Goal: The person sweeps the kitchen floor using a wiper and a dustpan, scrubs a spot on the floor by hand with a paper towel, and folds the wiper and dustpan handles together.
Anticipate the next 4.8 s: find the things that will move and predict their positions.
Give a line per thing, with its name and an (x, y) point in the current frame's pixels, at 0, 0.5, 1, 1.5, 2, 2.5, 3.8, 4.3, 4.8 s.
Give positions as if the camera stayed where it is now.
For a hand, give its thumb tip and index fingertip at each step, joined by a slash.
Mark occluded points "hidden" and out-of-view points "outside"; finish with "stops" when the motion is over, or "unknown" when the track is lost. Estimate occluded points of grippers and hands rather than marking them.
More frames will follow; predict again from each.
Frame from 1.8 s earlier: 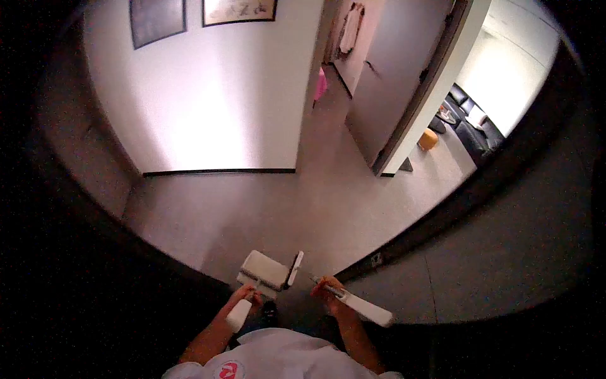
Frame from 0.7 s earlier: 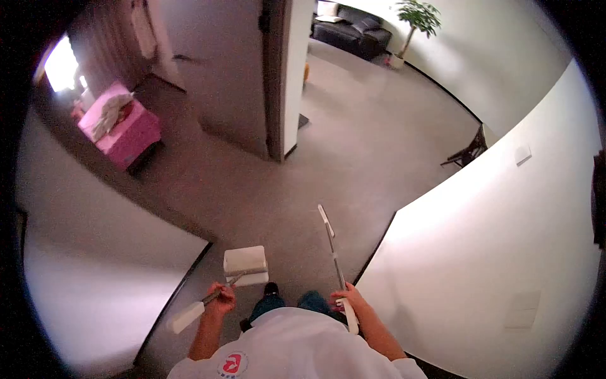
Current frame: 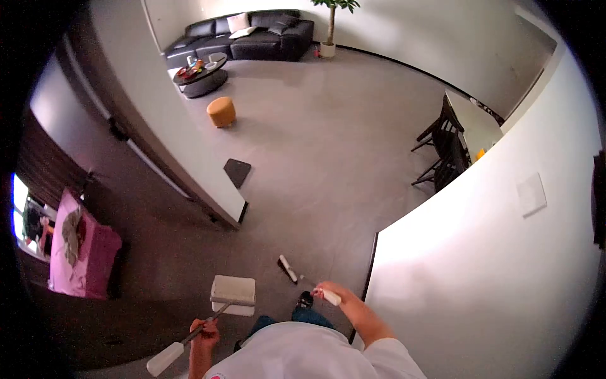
white long-handled dustpan: (233, 295) (254, 192) (313, 114) (347, 71) (379, 58) (416, 54) (495, 94) (515, 116) (534, 145)
white long-handled floor wiper broom: (287, 269) (369, 136) (381, 166) (403, 105) (417, 89) (436, 75) (496, 113) (516, 133) (527, 160)
left hand: (202, 323)/(212, 322) (225, 208)/(235, 211) (287, 114)/(293, 118) (329, 66)/(331, 69) (368, 52)/(368, 51) (401, 43)/(404, 47) (488, 82)/(488, 86) (512, 109)/(511, 109) (532, 137)/(531, 137)
right hand: (316, 288)/(312, 293) (372, 203)/(376, 198) (382, 190)/(377, 190) (402, 121)/(397, 120) (412, 99)/(409, 100) (434, 80)/(432, 80) (485, 105)/(484, 109) (505, 120)/(505, 122) (519, 144)/(518, 147)

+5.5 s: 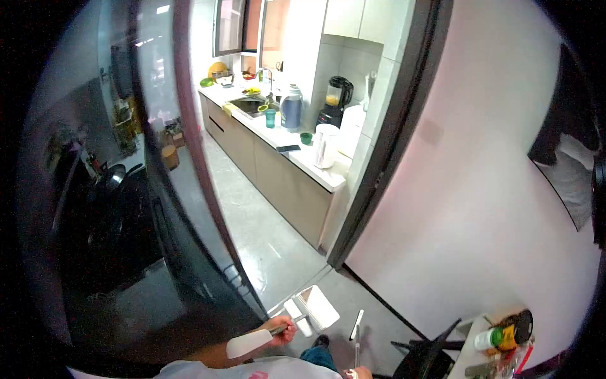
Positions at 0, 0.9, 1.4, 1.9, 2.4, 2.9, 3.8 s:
white long-handled dustpan: (312, 310) (265, 215) (220, 196) (203, 177) (197, 162) (184, 154) (181, 142)
white long-handled floor wiper broom: (356, 325) (304, 220) (257, 184) (225, 182) (210, 163) (188, 157) (193, 140)
left hand: (291, 322)/(287, 325) (258, 225)/(262, 226) (218, 204)/(219, 205) (197, 185)/(204, 182) (189, 167)/(195, 167) (179, 160)/(184, 158) (175, 143)/(180, 142)
right hand: (354, 359)/(350, 359) (337, 241)/(336, 243) (288, 196)/(289, 197) (261, 185)/(258, 187) (235, 172)/(233, 172) (214, 153)/(214, 157) (211, 140)/(211, 143)

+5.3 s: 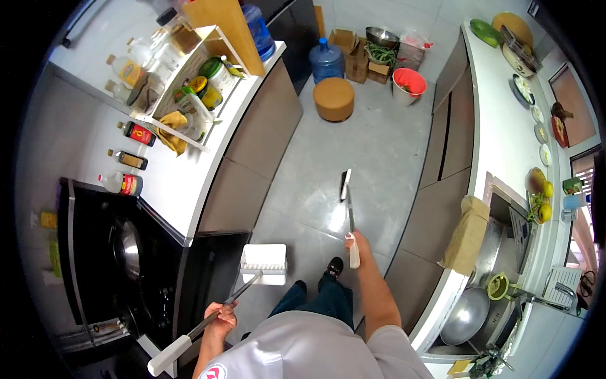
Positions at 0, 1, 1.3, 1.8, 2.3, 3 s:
white long-handled dustpan: (264, 263) (308, 192) (319, 159) (347, 127) (367, 116) (370, 117)
white long-handled floor wiper broom: (346, 185) (367, 155) (373, 140) (407, 139) (437, 112) (434, 112)
left hand: (218, 305)/(234, 303) (263, 215)/(278, 218) (294, 168)/(300, 172) (320, 140)/(323, 143) (329, 127)/(328, 135) (325, 126)/(321, 131)
right hand: (353, 234)/(352, 233) (374, 218)/(377, 209) (391, 214)/(393, 208) (405, 180)/(405, 182) (431, 139)/(433, 145) (432, 151)/(433, 155)

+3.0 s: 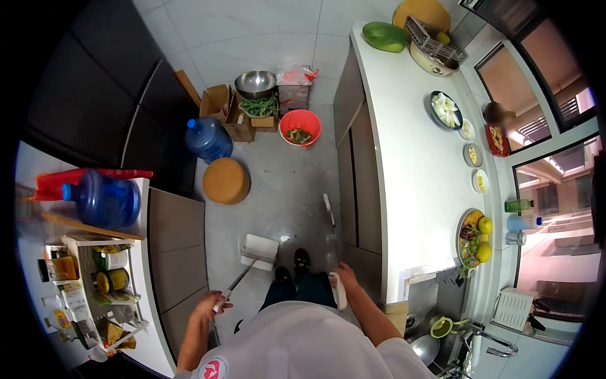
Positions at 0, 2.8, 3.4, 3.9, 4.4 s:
white long-handled dustpan: (259, 252) (269, 215) (247, 241) (247, 238) (261, 222)
white long-handled floor wiper broom: (329, 208) (330, 134) (310, 178) (292, 189) (325, 145)
left hand: (221, 298)/(221, 292) (231, 271)/(228, 274) (235, 273)/(227, 277) (235, 272)/(226, 275) (237, 269)/(229, 273)
right hand: (333, 269)/(338, 260) (332, 193)/(335, 186) (332, 249)/(336, 239) (315, 252)/(318, 255) (328, 206)/(332, 202)

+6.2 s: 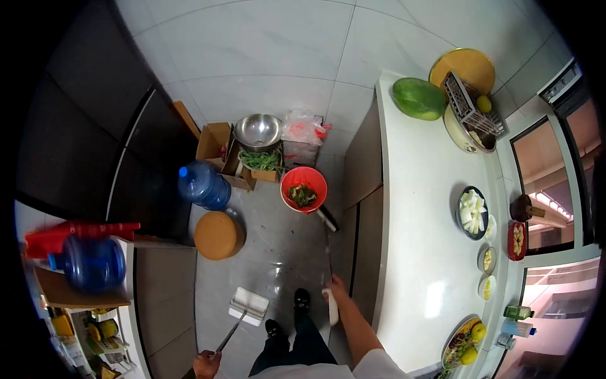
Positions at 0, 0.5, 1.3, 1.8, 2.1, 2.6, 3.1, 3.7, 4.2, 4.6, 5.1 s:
white long-handled floor wiper broom: (328, 219) (290, 220) (256, 197) (251, 241) (239, 203) (240, 215) (246, 206) (241, 242) (255, 243) (251, 252) (237, 266)
left hand: (218, 354)/(212, 355) (221, 355)/(214, 355) (221, 358)/(213, 359) (218, 359)/(211, 360) (219, 358)/(211, 358) (218, 359)/(211, 360) (217, 359)/(210, 358) (216, 356)/(209, 356) (212, 349)/(204, 345) (274, 302)/(282, 310) (283, 305)/(287, 310)
right hand: (326, 282)/(332, 274) (320, 296)/(322, 284) (279, 256)/(283, 245) (305, 288)/(304, 277) (286, 263)/(283, 251) (283, 268)/(281, 258) (287, 264)/(286, 253) (309, 309)/(308, 295) (287, 304)/(292, 301) (282, 324)/(282, 327) (309, 371)/(311, 356)

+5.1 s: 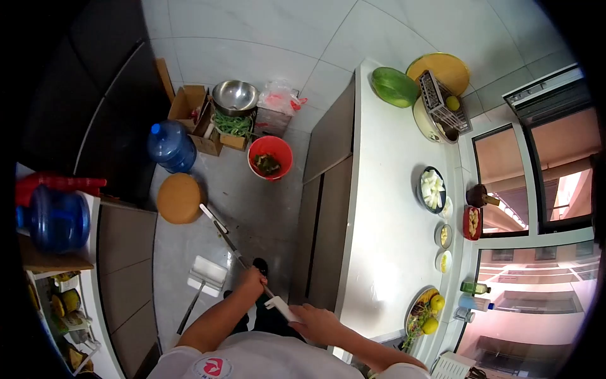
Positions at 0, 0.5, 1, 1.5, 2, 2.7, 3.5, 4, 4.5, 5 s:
white long-handled floor wiper broom: (214, 219) (206, 223) (201, 219) (225, 194) (211, 237) (284, 198) (228, 188) (235, 215) (272, 197) (219, 221)
left hand: (254, 265)/(258, 270) (255, 274)/(264, 285) (258, 272)/(267, 280) (222, 321)/(226, 324) (202, 346)/(205, 348) (182, 341)/(185, 342) (161, 340)/(177, 338) (173, 342)/(187, 344) (173, 340)/(183, 342) (174, 340)/(180, 341)
right hand: (292, 325)/(292, 309) (296, 337)/(297, 323) (282, 321)/(282, 309) (269, 267)/(273, 258) (281, 295)/(282, 286) (284, 238)/(284, 243) (270, 249)/(273, 241) (292, 290)/(292, 286) (287, 260)/(292, 256) (284, 284)/(285, 277)

